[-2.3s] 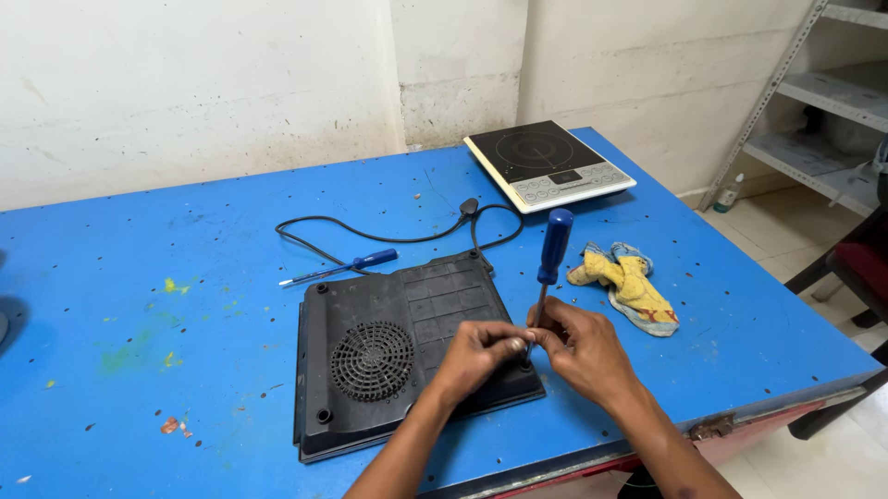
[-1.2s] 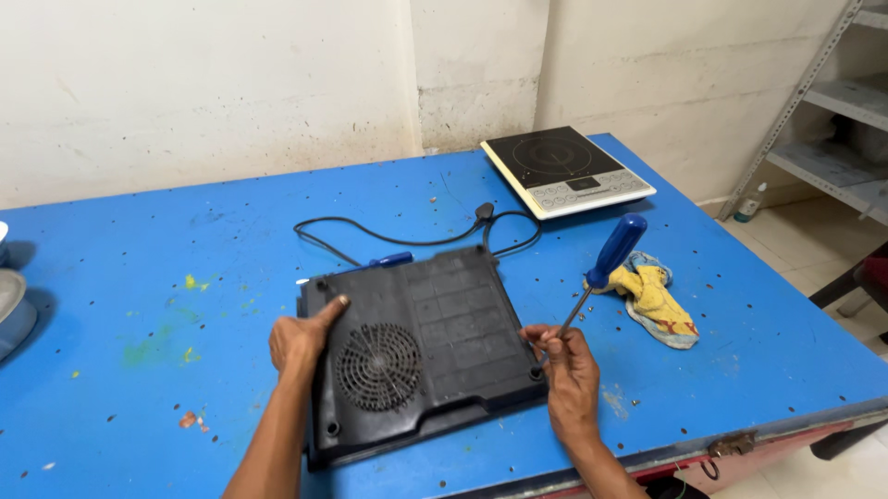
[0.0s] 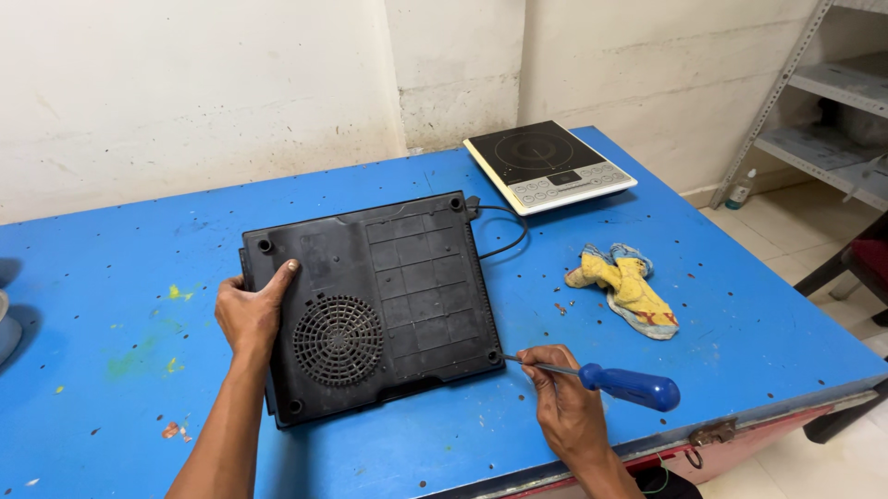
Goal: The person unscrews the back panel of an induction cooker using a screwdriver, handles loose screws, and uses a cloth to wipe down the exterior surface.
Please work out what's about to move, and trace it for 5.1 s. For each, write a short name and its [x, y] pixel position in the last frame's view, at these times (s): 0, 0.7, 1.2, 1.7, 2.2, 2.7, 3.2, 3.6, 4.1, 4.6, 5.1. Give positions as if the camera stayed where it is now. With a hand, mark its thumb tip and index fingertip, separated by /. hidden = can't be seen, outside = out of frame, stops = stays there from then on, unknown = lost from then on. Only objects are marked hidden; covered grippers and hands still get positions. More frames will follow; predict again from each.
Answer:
large blue-handled screwdriver: [592, 376] [559, 375] [582, 388] [581, 400] [563, 397] [563, 381] [524, 324] [527, 351] [510, 382] [555, 348] [560, 354]
right hand: [526, 366]/[522, 359] [513, 371]/[511, 344] [520, 373]/[516, 365] [518, 378]/[517, 363] [510, 377]/[511, 361] [506, 366]/[508, 355] [492, 352]/[499, 336] [499, 366]/[506, 361] [499, 359]/[496, 353] [507, 349]/[508, 343] [512, 353]/[506, 346]

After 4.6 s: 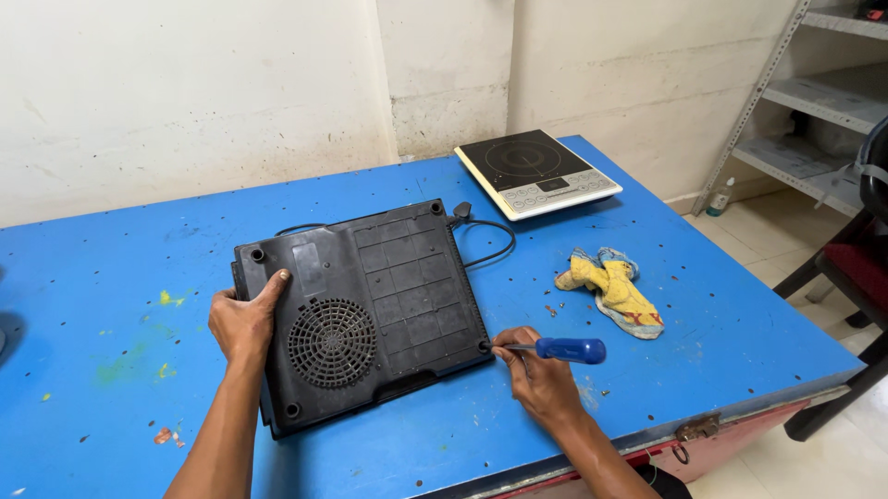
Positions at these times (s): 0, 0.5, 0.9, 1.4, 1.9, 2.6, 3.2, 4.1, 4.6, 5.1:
black induction cooker with fan vent: [366, 313] [368, 314] [369, 314] [367, 319] [368, 339] stops
large blue-handled screwdriver: [547, 348] [551, 354] [529, 371] [502, 303] [465, 260] [466, 239] [478, 233] stops
left hand: [285, 277]/[237, 297] [286, 277]/[237, 297] [287, 277]/[238, 297] [289, 279]/[240, 301] [291, 306]/[255, 341] [475, 320]/[471, 314] [479, 316]/[486, 313] [470, 313]/[477, 309] [474, 311]/[481, 305] [468, 306]/[477, 297]
right hand: [500, 349]/[501, 343] [505, 353]/[499, 347] [486, 360]/[494, 352] [468, 340]/[485, 333] [450, 319]/[482, 311] [451, 304]/[480, 299] [473, 194]/[453, 167] [456, 205]/[455, 177] [455, 203]/[449, 172] [457, 202]/[449, 171]

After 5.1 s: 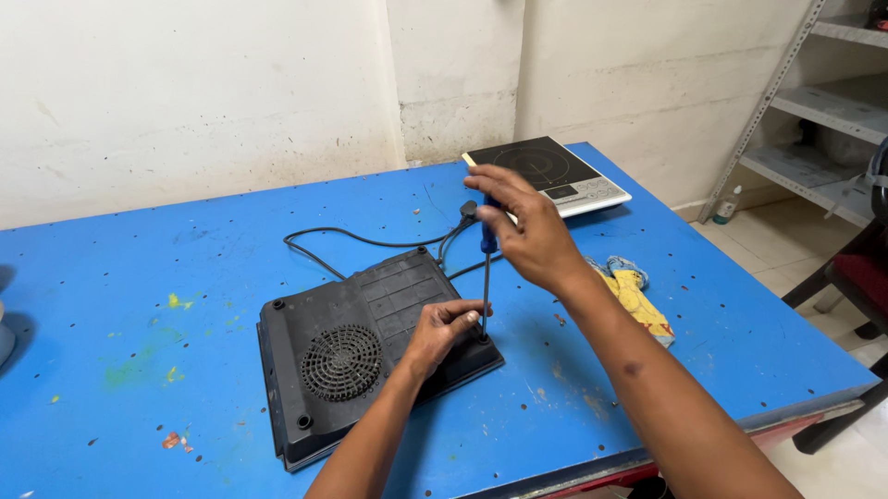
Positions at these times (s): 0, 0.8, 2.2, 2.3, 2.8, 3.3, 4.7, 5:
large blue-handled screwdriver: [488, 248] [491, 254] [485, 263] [477, 253] [473, 256] [476, 254] [484, 281] [487, 270]
right hand: [472, 216]/[465, 185] [476, 223]/[465, 196] [444, 189]/[462, 225] [446, 177]/[483, 217] [442, 186]/[465, 219] [450, 192]/[445, 217] [481, 189]/[458, 193] [475, 200]/[462, 227]

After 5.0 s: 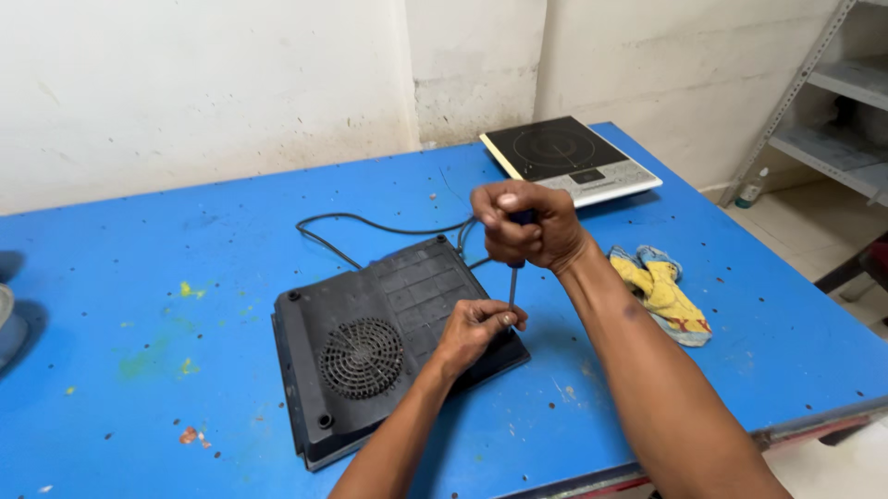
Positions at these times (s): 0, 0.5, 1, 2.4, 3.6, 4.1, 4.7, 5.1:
black induction cooker with fan vent: [397, 344] [397, 344] [397, 344] [390, 336] [436, 333] [438, 330] [444, 335] [444, 335]
large blue-handled screwdriver: [516, 265] [515, 256] [514, 265] [584, 292] [596, 343] [595, 333] [496, 258] [397, 244]
left hand: [510, 317]/[521, 316] [504, 308]/[514, 309] [507, 310]/[516, 310] [317, 342]/[315, 360] [446, 389]/[481, 422] [454, 382]/[474, 395] [514, 314]/[525, 313] [441, 298]/[455, 295]
right hand: [510, 191]/[495, 222] [505, 186]/[479, 200] [512, 191]/[491, 205] [508, 339]/[475, 302] [495, 402]/[471, 356] [491, 386]/[471, 351] [514, 182]/[487, 178] [599, 311]/[592, 302]

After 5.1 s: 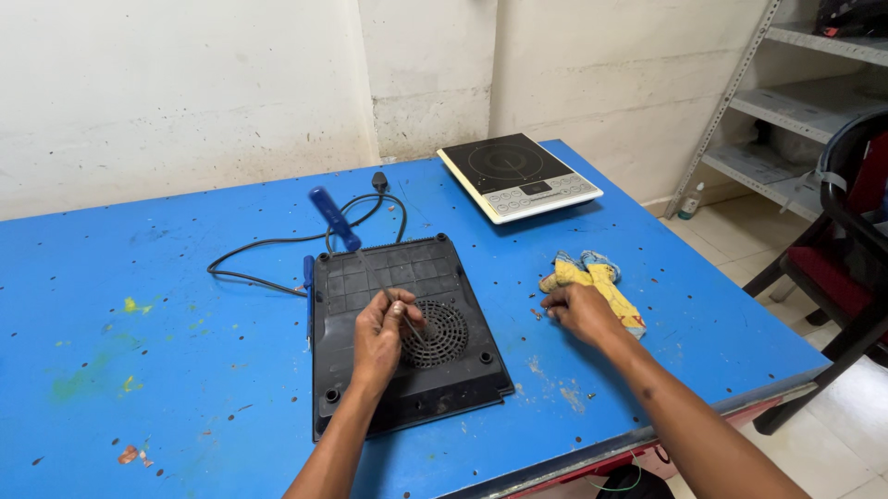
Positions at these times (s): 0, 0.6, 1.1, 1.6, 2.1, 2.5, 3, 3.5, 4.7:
large blue-handled screwdriver: [355, 249] [335, 265] [337, 276] [341, 278] [346, 282] [365, 261] [445, 226] [462, 231] [485, 267]
small metal screw: hidden hidden [473, 326] [476, 328] [478, 329] [478, 337] [484, 343] hidden hidden
left hand: [399, 302]/[413, 299] [390, 307]/[402, 304] [402, 292]/[413, 289] [408, 295]/[420, 292] [418, 302]/[427, 302] [429, 298]/[440, 297] [470, 285]/[484, 288] [481, 292]/[496, 293] [490, 324]/[500, 326]
right hand: [550, 311]/[544, 303] [531, 310]/[532, 305] [480, 331]/[475, 321] [480, 333]/[477, 323] [480, 334]/[478, 319] [480, 346]/[477, 321] [487, 346]/[482, 315] [500, 338]/[491, 314] [481, 270]/[503, 188]

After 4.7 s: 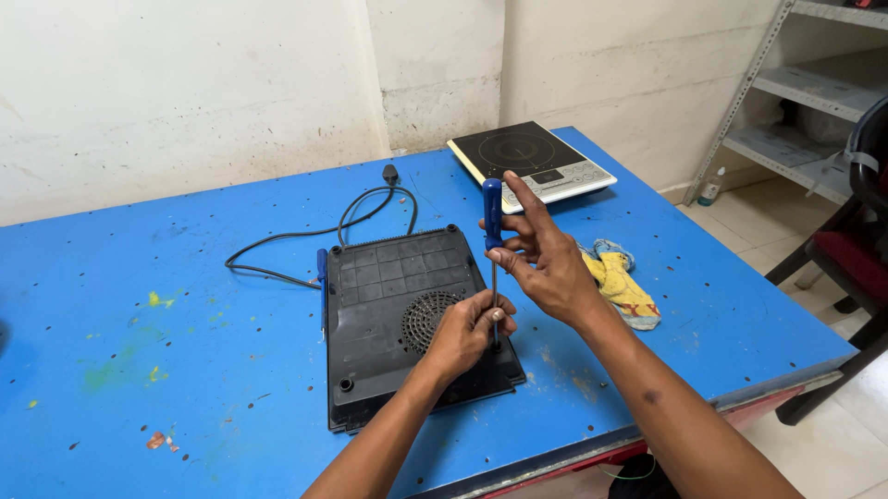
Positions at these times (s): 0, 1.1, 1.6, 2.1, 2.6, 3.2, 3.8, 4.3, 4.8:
black induction cooker with fan vent: [413, 322] [416, 321] [417, 323] [418, 322] [418, 322] [418, 320] [396, 274] stops
large blue-handled screwdriver: [494, 252] [511, 254] [528, 259] [533, 260] [524, 263] [535, 263] [536, 273] [546, 288] [540, 300]
small blue tester screwdriver: [322, 274] [322, 274] [322, 274] [320, 282] [256, 299] [257, 319] stops
left hand: [501, 310]/[511, 312] [372, 311]/[324, 335] [367, 294]/[324, 330] [332, 314]/[321, 324] [249, 338]/[239, 340] [360, 287]/[329, 323] [333, 255]/[304, 292] [323, 252]/[277, 280] [323, 254]/[277, 283]
right hand: [490, 255]/[511, 171] [500, 234]/[523, 184] [520, 240]/[549, 190] [525, 240]/[555, 192] [515, 245]/[542, 196] [531, 244]/[563, 196] [532, 271]/[562, 224] [545, 294]/[582, 256] [538, 308]/[570, 277]

